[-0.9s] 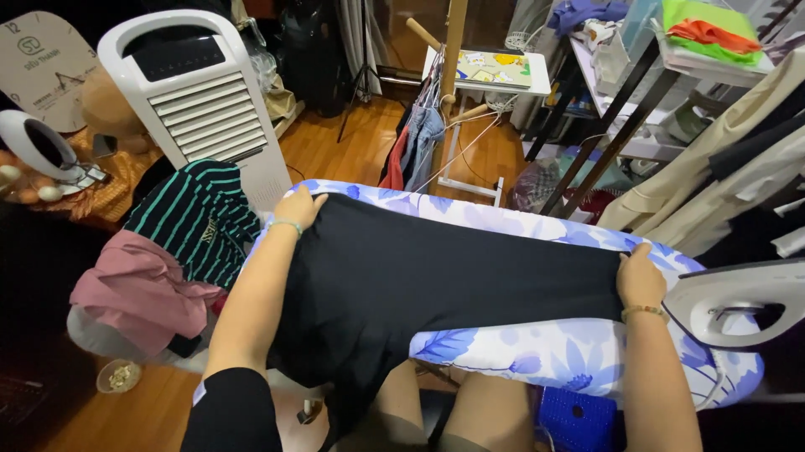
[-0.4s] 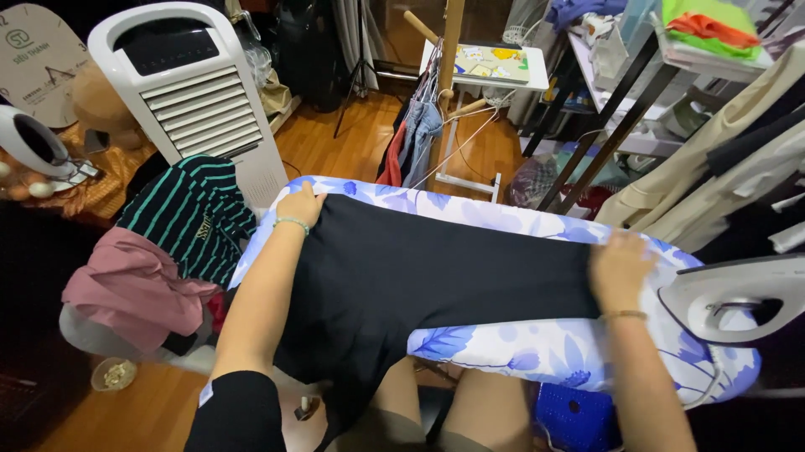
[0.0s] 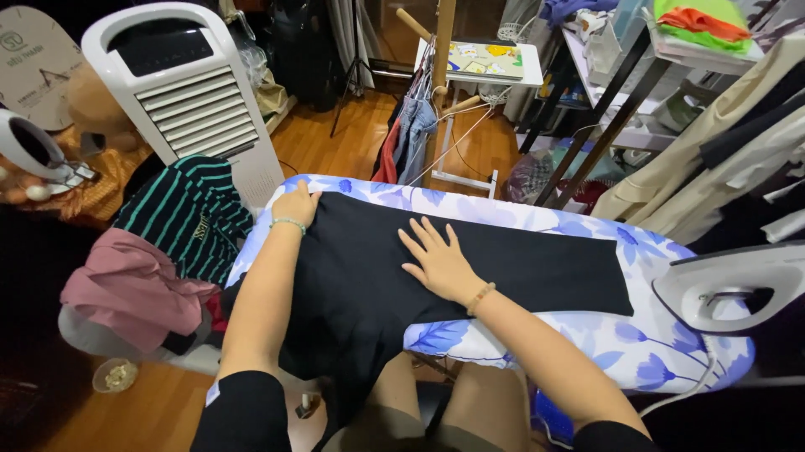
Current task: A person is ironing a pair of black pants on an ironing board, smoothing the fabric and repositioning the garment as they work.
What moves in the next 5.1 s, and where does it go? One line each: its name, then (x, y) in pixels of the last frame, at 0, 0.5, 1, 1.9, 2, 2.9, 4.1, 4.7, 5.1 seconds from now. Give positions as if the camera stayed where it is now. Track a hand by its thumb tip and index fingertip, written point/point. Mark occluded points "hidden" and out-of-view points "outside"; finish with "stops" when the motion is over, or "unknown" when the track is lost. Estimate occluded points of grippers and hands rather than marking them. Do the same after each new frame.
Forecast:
white and purple iron: (727, 291) (727, 291) (727, 291) (727, 291) (727, 291) (727, 291) (699, 243) (480, 268) (556, 276)
left hand: (320, 189)/(305, 196) (323, 189)/(307, 193) (396, 257)/(399, 231) (393, 253)/(397, 229) (392, 254)/(397, 229) (165, 229)/(126, 192) (389, 289)/(389, 265) (405, 275)/(403, 250) (406, 276)/(404, 250)
right hand: (403, 264)/(399, 232) (551, 258)/(558, 234) (570, 255)/(586, 232) (593, 308)/(571, 270) (614, 302)/(586, 269) (545, 300)/(546, 270) (706, 253)/(728, 264) (471, 246)/(503, 252) (550, 250)/(584, 265)

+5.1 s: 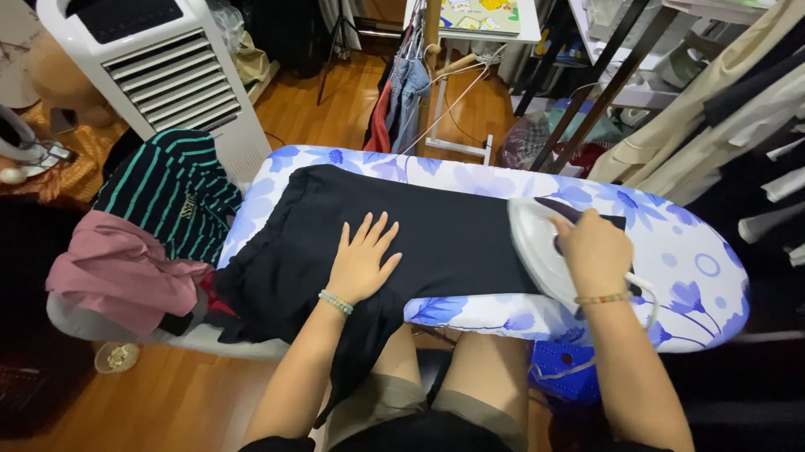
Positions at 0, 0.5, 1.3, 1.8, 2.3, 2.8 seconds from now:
white and purple iron: (556, 249) (611, 261) (633, 271) (643, 273) (651, 270) (538, 245)
right hand: (550, 221)/(585, 235) (618, 230)/(650, 256) (643, 240)/(676, 265) (653, 240)/(683, 266) (663, 234)/(698, 261) (548, 235)/(586, 236)

